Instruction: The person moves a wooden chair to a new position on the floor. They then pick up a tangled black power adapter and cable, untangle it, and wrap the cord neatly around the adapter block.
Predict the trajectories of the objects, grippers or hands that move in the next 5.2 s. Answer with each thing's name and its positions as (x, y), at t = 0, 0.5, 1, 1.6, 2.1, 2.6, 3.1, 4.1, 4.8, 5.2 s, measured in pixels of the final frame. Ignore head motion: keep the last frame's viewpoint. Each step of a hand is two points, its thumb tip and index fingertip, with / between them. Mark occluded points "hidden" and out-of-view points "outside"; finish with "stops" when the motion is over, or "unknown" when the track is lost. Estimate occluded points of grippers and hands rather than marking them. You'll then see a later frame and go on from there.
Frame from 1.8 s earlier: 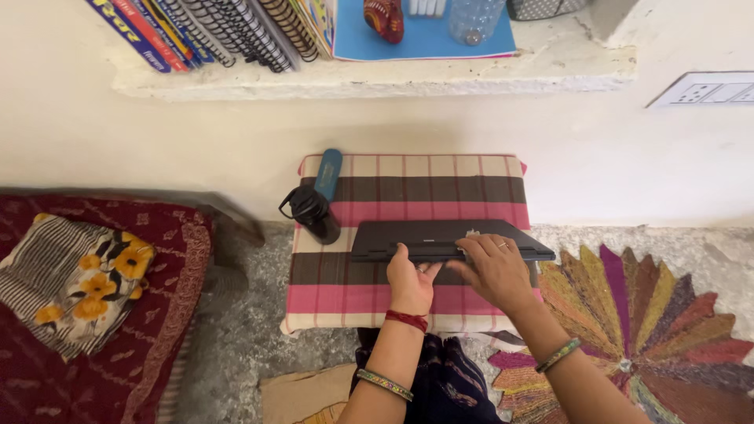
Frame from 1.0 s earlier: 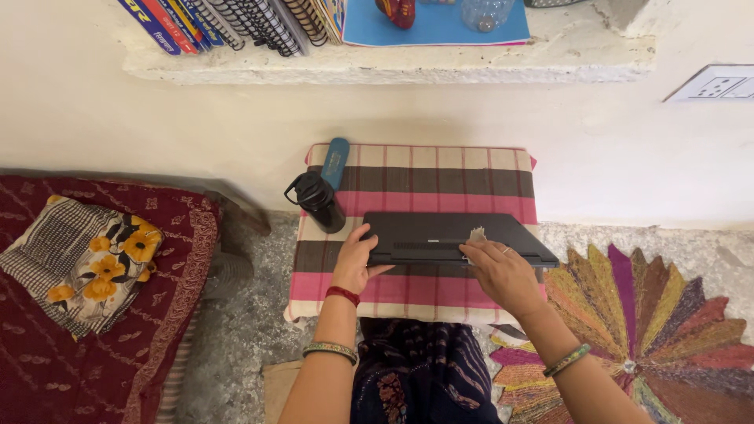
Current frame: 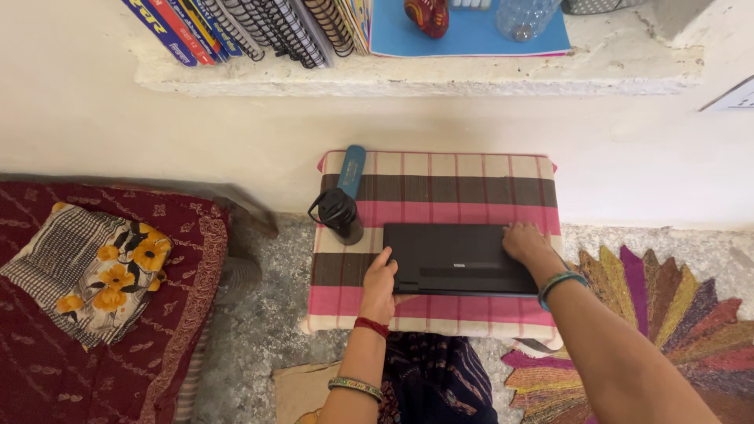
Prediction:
black laptop: (462, 258) (479, 253) (476, 231) (472, 195) (465, 192) (459, 200) (444, 215) (438, 210) (443, 200) (443, 200)
small grey wiping cloth: (438, 237) (432, 233) hidden hidden (534, 227) (524, 238) (513, 251) (510, 254) (441, 234) (510, 278)
left hand: (393, 262)/(391, 247) (389, 252)/(389, 241) (394, 218)/(393, 218) (404, 170)/(379, 168) (374, 173)/(380, 187) (385, 182)/(374, 174) (380, 198)/(366, 189) (393, 201)/(366, 190) (437, 233)/(437, 228) (461, 262)/(466, 260)
right hand: (503, 225)/(515, 225) (408, 260)/(400, 253) (496, 244)/(496, 225) (489, 173)/(493, 160) (563, 188)/(546, 195) (547, 201)/(537, 211) (520, 208)/(519, 226) (511, 208)/(520, 213) (451, 246)/(450, 227) (516, 271)/(514, 275)

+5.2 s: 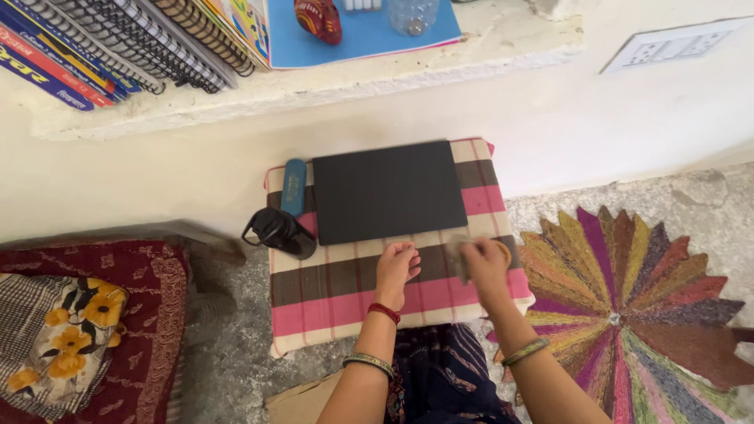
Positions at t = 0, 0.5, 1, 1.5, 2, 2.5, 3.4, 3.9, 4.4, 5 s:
small grey wiping cloth: (458, 256) (532, 301) (511, 291) (500, 269) (494, 275) (396, 228) (386, 260) (304, 301) (314, 268) (308, 275)
small orange clay dish: (504, 253) (494, 262) (493, 248) (478, 197) (471, 191) (464, 184) stops
left hand: (410, 249)/(414, 246) (495, 289)/(482, 247) (489, 266)/(502, 253) (474, 206)/(487, 185) (472, 213)/(476, 176) (353, 252)/(341, 235) (335, 264)/(334, 248) (286, 285)/(289, 277) (306, 277)/(306, 273) (303, 280)/(302, 276)
right hand: (462, 248)/(462, 252) (539, 282)/(539, 283) (518, 288)/(516, 289) (507, 269)/(505, 271) (500, 275)/(500, 276) (398, 236)/(395, 223) (384, 261)/(386, 249) (317, 305)/(310, 297) (319, 288)/(313, 268) (320, 281)/(324, 275)

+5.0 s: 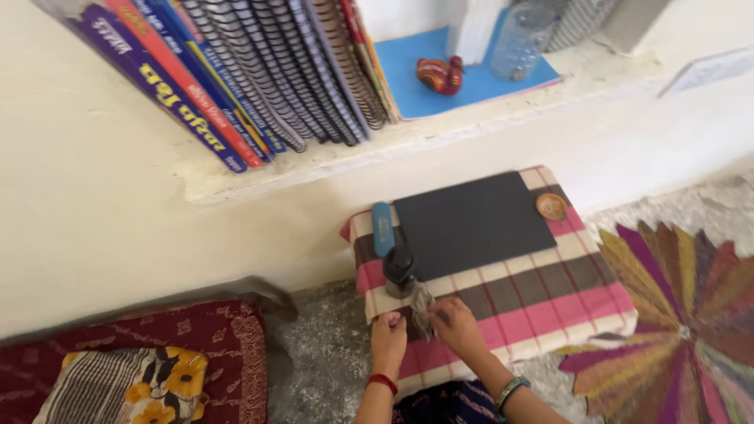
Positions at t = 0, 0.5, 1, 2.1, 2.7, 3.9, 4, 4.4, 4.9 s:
left hand: (402, 318)/(398, 316) (466, 316)/(464, 315) (616, 358)/(611, 355) outside outside outside outside outside outside
right hand: (431, 315)/(432, 309) (510, 333)/(511, 328) (676, 401)/(668, 394) outside outside outside outside outside outside

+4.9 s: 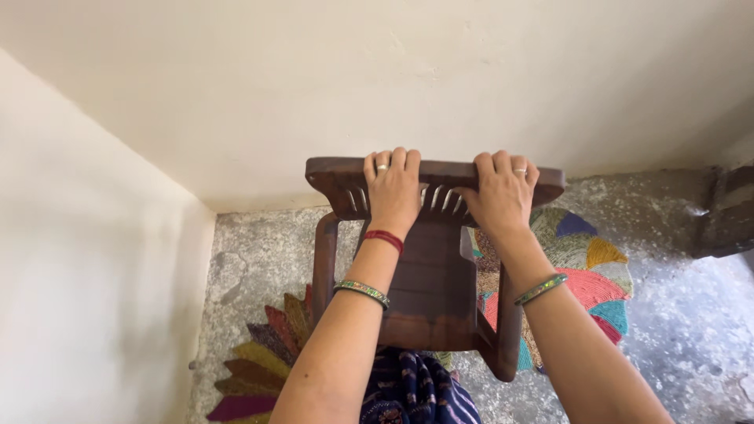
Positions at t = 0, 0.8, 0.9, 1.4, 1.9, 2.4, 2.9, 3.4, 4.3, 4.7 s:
dark brown armchair: (430, 247) (454, 394) outside outside outside outside outside outside outside outside
left hand: (418, 182)/(416, 160) (418, 330)/(427, 313) (407, 354)/(415, 338) outside outside outside outside outside outside outside
right hand: (460, 190)/(481, 164) (483, 340)/(511, 321) (479, 366)/(509, 344) outside outside outside outside (365, 383)/(356, 331) outside outside

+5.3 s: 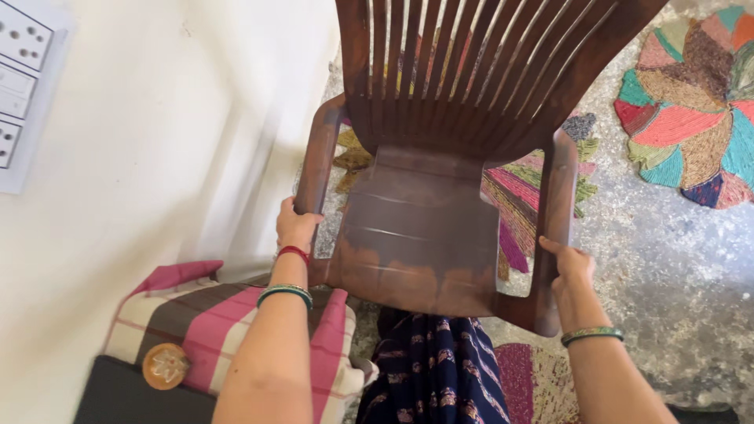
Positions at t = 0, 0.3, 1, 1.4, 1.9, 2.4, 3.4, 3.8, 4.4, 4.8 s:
dark brown armchair: (426, 171) (415, 167) (402, 175) (411, 178) (354, 197) stops
left hand: (323, 219)/(294, 198) (298, 215)/(274, 192) (300, 220)/(264, 203) (366, 231)/(338, 218) (388, 309)/(363, 296) (365, 418)/(345, 399) outside outside outside outside
right hand: (543, 238)/(559, 243) (523, 247)/(533, 251) (503, 253)/(514, 254) (501, 272)/(507, 275) (462, 286)/(459, 285) (374, 377)/(370, 370) outside outside outside outside

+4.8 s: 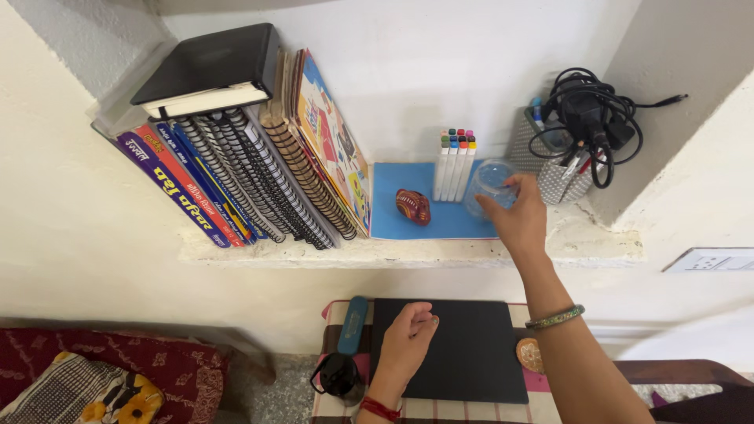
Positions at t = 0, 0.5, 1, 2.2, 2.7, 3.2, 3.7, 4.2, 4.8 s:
clear textured plastic jar: (492, 188) (499, 164) stops
black power adapter with cable: (589, 115) (589, 115) (589, 115) (610, 71) (496, 306) (448, 376) (441, 377) (450, 377) (452, 391)
left hand: (434, 319)/(430, 309) (427, 320)/(423, 309) (456, 315)/(451, 304) (450, 311)/(445, 299) (454, 321)/(452, 294) (426, 348)/(434, 340) (422, 352)/(434, 349) (457, 366)/(444, 348) (431, 357)/(432, 356)
right hand: (479, 198)/(509, 185) (486, 175)/(514, 156) (526, 211)/(543, 190) (598, 114)/(636, 62) (493, 315)/(502, 273) (465, 365)/(461, 330) (479, 379)/(470, 353) (472, 386)/(477, 370) (464, 393)/(463, 347)

